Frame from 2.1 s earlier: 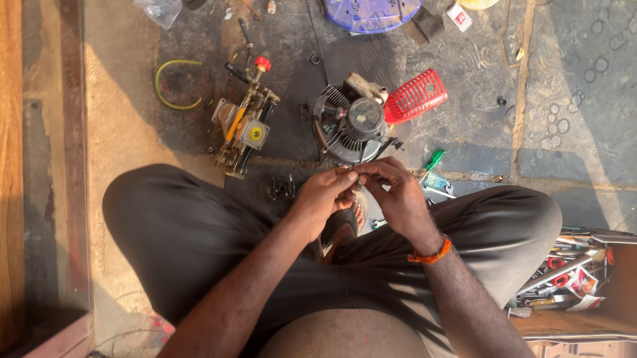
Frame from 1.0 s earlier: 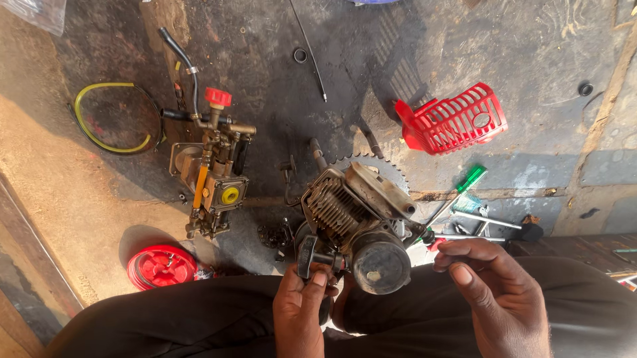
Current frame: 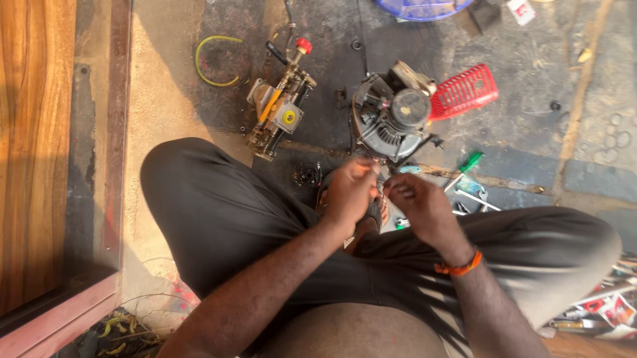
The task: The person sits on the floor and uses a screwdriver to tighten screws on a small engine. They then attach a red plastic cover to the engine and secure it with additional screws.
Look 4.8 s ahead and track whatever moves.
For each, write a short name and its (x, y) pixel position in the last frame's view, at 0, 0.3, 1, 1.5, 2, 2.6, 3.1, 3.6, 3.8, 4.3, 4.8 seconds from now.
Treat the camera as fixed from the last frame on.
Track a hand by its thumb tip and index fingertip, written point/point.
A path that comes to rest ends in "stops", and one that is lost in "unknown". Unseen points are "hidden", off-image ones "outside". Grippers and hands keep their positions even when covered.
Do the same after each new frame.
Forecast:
blue T-handle screwdriver: (409, 189) (409, 189) (409, 189) (409, 189) (409, 189) (409, 189) hidden hidden hidden (413, 194) (490, 81)
left hand: (378, 168)/(378, 168) (366, 146)/(365, 143) (371, 109)/(369, 103) (377, 113)/(371, 111) (380, 111)/(371, 113) (382, 117)/(374, 115) (385, 126)/(384, 116) (383, 125)/(382, 113) (384, 123)/(381, 112) (388, 120)/(386, 107) (392, 114)/(388, 104)
right hand: (391, 193)/(389, 187) (412, 170)/(411, 165) (402, 171)/(404, 166) (398, 171)/(400, 165) (436, 145)/(440, 145) (406, 168)/(413, 164) (392, 170)/(400, 160) (398, 184)/(396, 176) (404, 174)/(407, 171) (416, 166)/(417, 159) (518, 73)/(533, 50)

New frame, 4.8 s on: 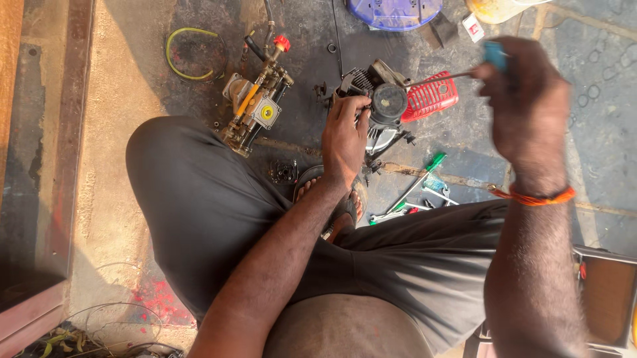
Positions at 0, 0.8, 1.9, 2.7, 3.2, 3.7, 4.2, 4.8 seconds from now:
blue T-handle screwdriver: (466, 72) (404, 80) (379, 74) (390, 72) (397, 72) (399, 68) (399, 69) (405, 70)
left hand: (368, 112)/(365, 102) (373, 110)/(370, 100) (362, 113)/(364, 106) (393, 84)/(386, 79) (391, 88)/(385, 86) (392, 89)/(385, 88) (391, 92)/(388, 91) (391, 95)/(388, 92)
right hand: (480, 75)/(492, 56) (416, 73)/(424, 53) (374, 74)/(388, 48) (397, 56)/(380, 18) (400, 31)/(394, 31) (400, 34)/(398, 36) (406, 38)/(406, 37) (422, 42)/(393, 5)

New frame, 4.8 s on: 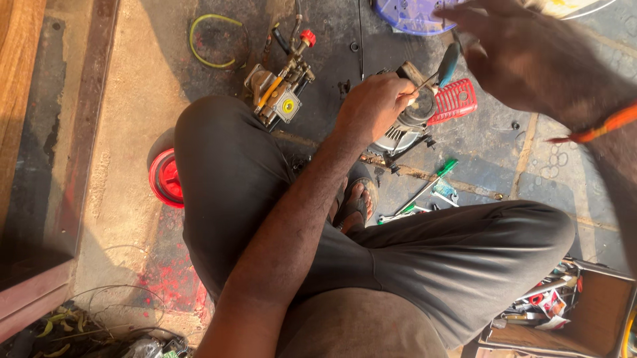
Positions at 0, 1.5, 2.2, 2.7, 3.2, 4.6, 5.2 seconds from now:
blue T-handle screwdriver: (437, 74) (431, 76) (428, 74) (428, 74) (426, 76) (421, 85) (422, 81)
left hand: (414, 97)/(411, 94) (417, 96)/(410, 93) (413, 94)/(409, 90) (410, 93)/(407, 90) (407, 94)/(407, 91) (380, 113)/(379, 107) (385, 116)/(389, 112)
right hand: (461, 47)/(437, 8) (446, 93)/(430, 62) (431, 48)/(430, 42) (434, 49)/(429, 41) (432, 38)/(430, 35) (434, 49)/(432, 37) (437, 59)/(445, 27)

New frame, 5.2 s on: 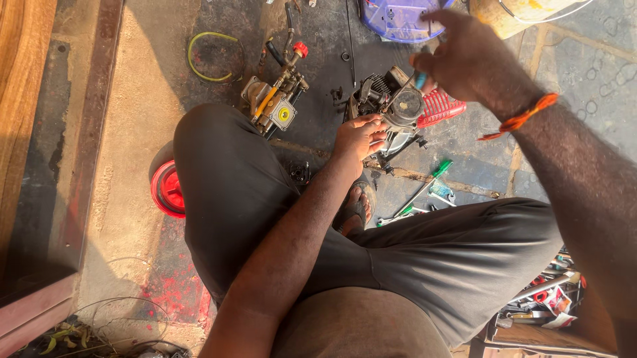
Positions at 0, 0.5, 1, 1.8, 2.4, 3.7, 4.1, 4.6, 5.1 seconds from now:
left hand: (379, 121)/(381, 117) (404, 114)/(381, 118) (410, 112)/(381, 119) stops
right hand: (422, 62)/(428, 33) (421, 59)/(425, 38) (420, 58)/(417, 48) (418, 76)/(411, 56) (415, 50)/(411, 50) (408, 72)/(403, 56) (403, 85)/(396, 63) (413, 73)/(406, 54) (417, 52)/(411, 38)

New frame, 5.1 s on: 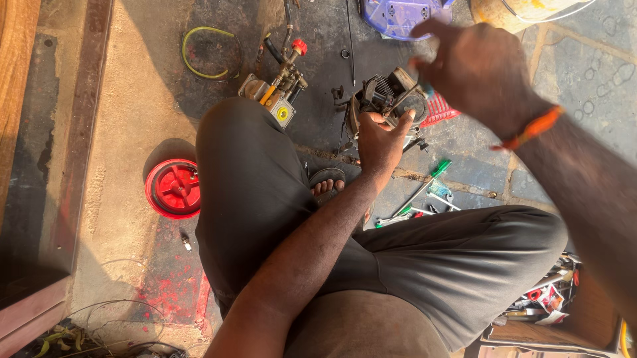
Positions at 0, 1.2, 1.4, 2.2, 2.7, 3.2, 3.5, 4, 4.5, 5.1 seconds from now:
blue T-handle screwdriver: (411, 89) (419, 79) (418, 83) (415, 84) (412, 87) (414, 87) (415, 83) (423, 86) (417, 92) (416, 83)
right hand: (421, 54)/(416, 39) (446, 68)/(428, 34) (423, 59)/(423, 41) (408, 87)/(401, 59) (420, 81)/(420, 51) (423, 69)/(428, 44) (426, 58)/(424, 34) (431, 67)/(414, 50) (421, 52)/(423, 39) (427, 64)/(421, 51)

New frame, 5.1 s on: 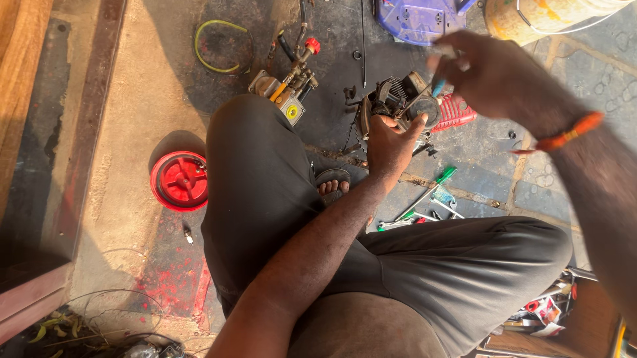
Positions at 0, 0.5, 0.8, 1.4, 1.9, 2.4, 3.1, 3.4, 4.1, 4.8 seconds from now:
blue T-handle screwdriver: (429, 88) (431, 88) (427, 91) (430, 91) (428, 92) (429, 93) (428, 92) (431, 90) (423, 88) (420, 80)
left hand: (425, 118)/(395, 125) (424, 120)/(394, 125) (424, 120)/(394, 125) (423, 119)/(395, 126) (424, 120)/(394, 126) (425, 119)/(394, 125) (429, 133)/(376, 101) (428, 132)/(376, 100) (429, 131)/(374, 99) (430, 138)/(378, 102)
right hand: (442, 70)/(436, 57) (432, 73)/(433, 40) (436, 73)/(438, 56) (434, 55)/(432, 58) (432, 68)/(430, 47) (432, 71)/(435, 42) (430, 71)/(429, 51) (442, 106)/(428, 71) (422, 83)/(443, 54) (418, 57)/(423, 49)

